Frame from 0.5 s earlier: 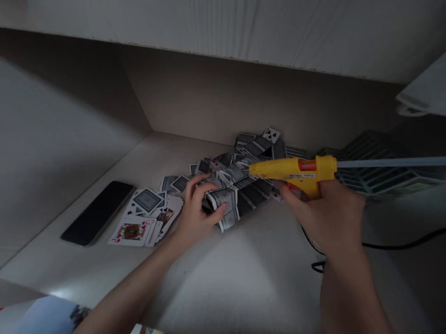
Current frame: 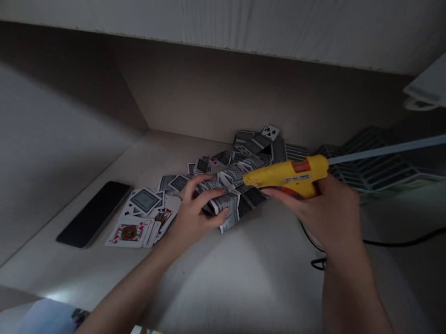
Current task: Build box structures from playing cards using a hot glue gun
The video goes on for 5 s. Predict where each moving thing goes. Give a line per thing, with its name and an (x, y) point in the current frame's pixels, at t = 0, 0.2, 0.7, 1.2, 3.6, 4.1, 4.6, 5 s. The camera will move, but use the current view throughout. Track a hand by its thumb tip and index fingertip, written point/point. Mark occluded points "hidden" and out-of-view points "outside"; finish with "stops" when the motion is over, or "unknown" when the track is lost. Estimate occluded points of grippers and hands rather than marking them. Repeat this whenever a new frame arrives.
yellow hot glue gun: (294, 175) (295, 160) (289, 154) (315, 156) (259, 196) (262, 194) (264, 193) (268, 192)
left hand: (224, 206)/(224, 195) (223, 207)/(223, 194) (222, 205)/(220, 193) (222, 204)/(220, 193) (227, 210)/(215, 178) (227, 210)/(216, 179) (226, 209)/(215, 178) (226, 209)/(218, 182)
right hand: (265, 191)/(290, 182) (274, 181)/(287, 188) (281, 180)/(277, 180) (282, 181)/(298, 181) (266, 194)/(256, 174) (259, 196)/(257, 176) (268, 192)/(260, 174) (272, 190)/(269, 172)

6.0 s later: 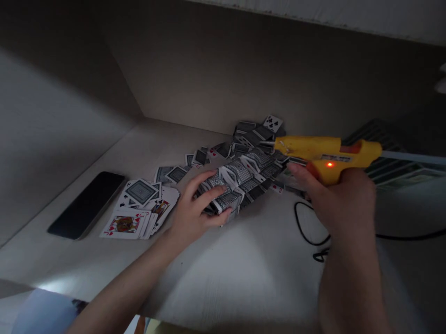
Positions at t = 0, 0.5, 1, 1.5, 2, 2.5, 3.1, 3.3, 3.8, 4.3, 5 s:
yellow hot glue gun: (328, 155) (324, 202) stops
left hand: (227, 206)/(226, 191) (225, 211)/(229, 196) (224, 211)/(226, 196) (226, 214)/(222, 193) (224, 212)/(216, 188) (228, 218)/(224, 195) (229, 213)/(225, 195) (229, 214)/(228, 197) (229, 214)/(230, 199) (231, 215)/(231, 203) (231, 215)/(229, 203)
right hand: (291, 166)/(305, 169) (321, 204)/(319, 214) unknown

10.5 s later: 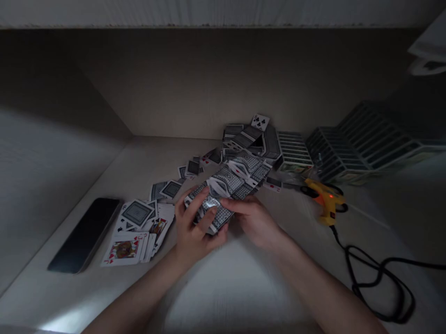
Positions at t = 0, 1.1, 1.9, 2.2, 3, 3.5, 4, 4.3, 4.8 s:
right hand: (221, 200)/(216, 192) (222, 198)/(216, 188) (219, 201)/(214, 186) (218, 201)/(213, 190) (218, 202)/(212, 191) (220, 200)/(214, 187) (218, 205)/(213, 184) (216, 207)/(212, 184) (218, 207)/(215, 187)

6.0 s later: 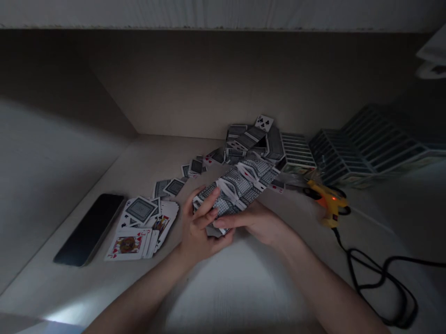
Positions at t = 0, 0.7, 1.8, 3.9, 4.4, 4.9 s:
yellow hot glue gun: (330, 201) (330, 201) (330, 201) (349, 189) (335, 203) (321, 211)
open box made of playing cards: (236, 188) (235, 189) (223, 192) (221, 195) (222, 195) (228, 189)
left hand: (229, 222)/(226, 209) (228, 223)/(222, 208) (205, 211)/(199, 201) (250, 210)/(240, 202) (243, 187)/(231, 198) (234, 182)/(224, 197)
right hand: (218, 226)/(214, 191) (224, 230)/(213, 195) (222, 210)/(216, 196) (341, 193)/(336, 198) (323, 202)/(312, 202) (310, 216)/(300, 220)

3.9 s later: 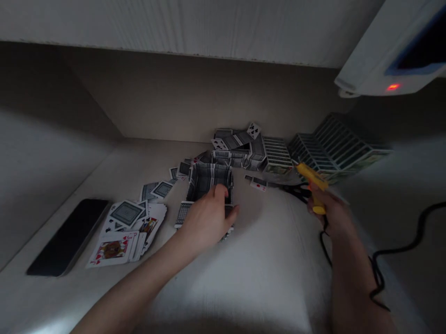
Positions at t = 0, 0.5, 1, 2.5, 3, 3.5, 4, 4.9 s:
yellow hot glue gun: (315, 184) (300, 193) (289, 201) (263, 211) (255, 214) (252, 212) (253, 215) (254, 218)
open box made of playing cards: (208, 195) (208, 194) (213, 188) (197, 197) stops
left hand: (234, 207)/(226, 200) (228, 186)/(217, 196) (219, 181)/(209, 195) (215, 236)/(226, 223) (222, 241)/(226, 230) (217, 235)/(222, 231) stops
right hand: (312, 188)/(309, 193) (295, 195)/(287, 197) (284, 207)/(276, 212) (253, 220)/(253, 227) (243, 224)/(237, 216) (242, 221)/(237, 213) (242, 226)/(235, 214) (242, 227)/(236, 222)

